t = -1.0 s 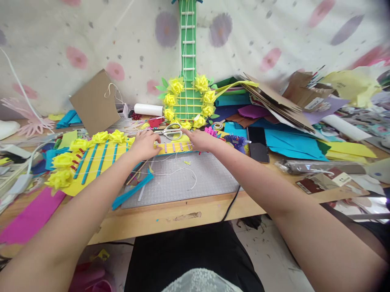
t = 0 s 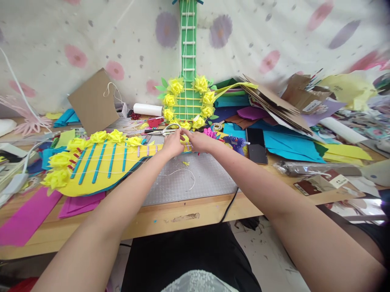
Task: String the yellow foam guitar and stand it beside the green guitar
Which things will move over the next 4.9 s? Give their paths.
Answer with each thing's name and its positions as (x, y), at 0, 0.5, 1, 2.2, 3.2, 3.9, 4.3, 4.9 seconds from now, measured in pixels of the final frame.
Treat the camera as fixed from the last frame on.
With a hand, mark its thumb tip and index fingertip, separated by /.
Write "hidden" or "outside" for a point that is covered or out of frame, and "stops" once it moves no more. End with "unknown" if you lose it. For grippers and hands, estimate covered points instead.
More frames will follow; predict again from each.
blue hot glue gun: (238, 144) (238, 144) (238, 144) (238, 144) (237, 144) (253, 125) (231, 127) (200, 129)
white string: (181, 141) (183, 142) (185, 143) (186, 143) (188, 142) (186, 142) (189, 141) (169, 139)
left hand: (181, 146)/(185, 136) (190, 150)/(188, 135) (192, 148)/(189, 136) (192, 148)/(189, 137) (192, 149)/(191, 137) (193, 150)/(190, 134) (192, 147)/(192, 137) (166, 126)/(170, 128)
right hand: (194, 149)/(182, 130) (195, 147)/(182, 130) (195, 147)/(182, 130) (195, 147)/(182, 129) (229, 153)/(237, 147) (242, 130)/(242, 130) (223, 130)/(222, 136) (191, 131)/(196, 142)

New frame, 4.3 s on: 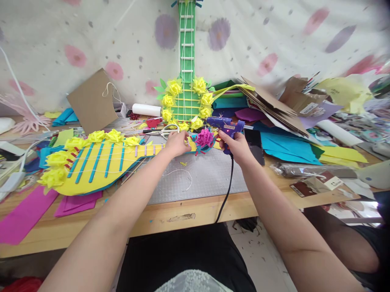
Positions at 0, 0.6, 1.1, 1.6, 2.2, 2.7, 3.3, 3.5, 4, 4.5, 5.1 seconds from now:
blue hot glue gun: (227, 128) (196, 129) (195, 133) (194, 132) (197, 131) (201, 130) (234, 128) (237, 130) (237, 133) (240, 135) (245, 135)
white string: (186, 142) (167, 140) (168, 141) (169, 141) (170, 139) (171, 138) (186, 144) stops
left hand: (189, 148)/(190, 138) (163, 126)/(168, 129) (164, 128)/(169, 131) (166, 128)/(169, 132) (168, 128)/(172, 131) (169, 126)/(173, 129) (192, 149)/(190, 138) stops
right hand: (219, 131)/(219, 137) (188, 131)/(193, 142) (187, 135)/(194, 145) (187, 135)/(194, 144) (190, 135)/(193, 141) (194, 134)/(197, 141) (226, 128)/(224, 135) (229, 130)/(225, 137) (230, 134)/(225, 140) (233, 134)/(230, 140) (239, 133)/(233, 140)

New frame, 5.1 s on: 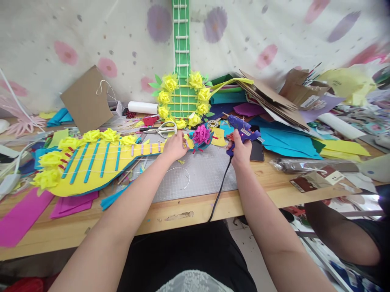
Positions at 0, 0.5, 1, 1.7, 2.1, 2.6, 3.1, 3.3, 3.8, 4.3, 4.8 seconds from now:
blue hot glue gun: (243, 131) (236, 132) (228, 140) (225, 142) stops
left hand: (189, 148)/(186, 138) (188, 147)/(186, 138) (187, 147)/(185, 138) (188, 147)/(186, 138) (186, 147)/(185, 138) (187, 145)/(185, 137) (181, 143)/(183, 130) (179, 138)/(180, 138) (180, 143)/(185, 145) (178, 143)/(185, 142) (168, 140)/(175, 127)
right hand: (237, 129)/(231, 136) (228, 134)/(229, 137) (221, 144)/(225, 144) (218, 135)/(221, 121) (194, 147)/(190, 137) (189, 151)/(187, 141) stops

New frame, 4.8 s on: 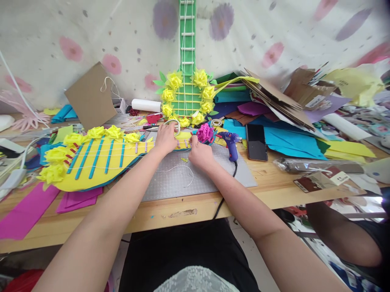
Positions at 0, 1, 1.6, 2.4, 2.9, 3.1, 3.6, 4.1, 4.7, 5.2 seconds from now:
white string: (181, 141) (179, 141) (172, 138) (176, 142) (176, 142) (176, 142) (176, 142) (178, 142) (180, 137) (185, 138)
left hand: (172, 138)/(179, 125) (168, 139)/(175, 125) (162, 134)/(162, 134) (168, 153)/(169, 152) (175, 154)/(175, 154) (176, 155)/(176, 154) (173, 143)/(172, 145) (173, 144)/(172, 144) (181, 134)/(179, 136) (186, 131)/(184, 132)
right hand: (194, 150)/(192, 141) (195, 151)/(192, 140) (195, 149)/(192, 139) (187, 156)/(186, 154) (189, 154)/(188, 154) (193, 151)/(192, 150) (196, 147)/(194, 144) (195, 148)/(193, 144) (192, 154)/(190, 154) (189, 147)/(186, 145)

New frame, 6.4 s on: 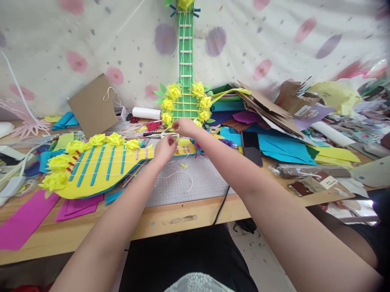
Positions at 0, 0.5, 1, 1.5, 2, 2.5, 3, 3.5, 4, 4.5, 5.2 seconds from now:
white-handled scissors: (166, 134) (165, 133) (206, 129) (201, 138) (201, 137) (195, 128) (180, 117) (167, 131) (173, 135) stops
white string: (177, 142) (173, 144) (181, 143) (183, 145) (183, 145) (171, 148) stops
white string: (178, 171) (178, 171) (178, 171) (178, 171) (178, 171) (178, 171) (178, 171) (178, 171) (178, 171) (178, 171) (169, 174)
left hand: (177, 142)/(175, 143) (174, 144)/(172, 145) (179, 138)/(176, 139) (179, 137)/(177, 139) (179, 137)/(177, 139) (165, 125)/(164, 127) (142, 134)/(137, 124) (170, 145)/(168, 142) (174, 157)/(173, 146) (169, 144)/(169, 139) (140, 172)/(139, 172)
right hand: (177, 130)/(173, 129) (175, 133)/(172, 131) (206, 114)/(212, 120) (201, 132)/(206, 130) (201, 132)/(208, 132) (200, 128)/(205, 126) (183, 120)/(189, 118) (178, 129)/(176, 125) (177, 134)/(174, 133) (183, 158)/(178, 155) (176, 173)/(177, 168)

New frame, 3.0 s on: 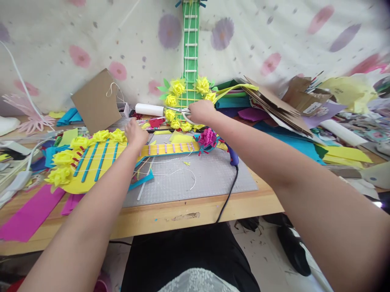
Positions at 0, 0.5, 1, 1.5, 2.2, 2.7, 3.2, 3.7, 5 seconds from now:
white-handled scissors: (184, 114) (171, 128) (177, 132) stops
white string: (180, 170) (180, 170) (180, 170) (180, 170) (171, 171) (167, 162) (170, 159) (161, 158) (168, 151)
left hand: (144, 131)/(140, 121) (173, 143)/(170, 139) (177, 155)/(176, 143) (172, 142)/(172, 136) (143, 169)/(141, 169) (150, 162)/(148, 162) (170, 152)/(168, 155) (142, 160)/(141, 160) (157, 143)/(159, 141)
right hand: (186, 117)/(192, 115) (181, 126)/(179, 122) (180, 131)/(177, 131) (186, 156)/(181, 153) (179, 171)/(180, 165) (181, 158)/(180, 159) (168, 158)/(165, 151) (169, 157)/(174, 159) (176, 155)/(179, 157)

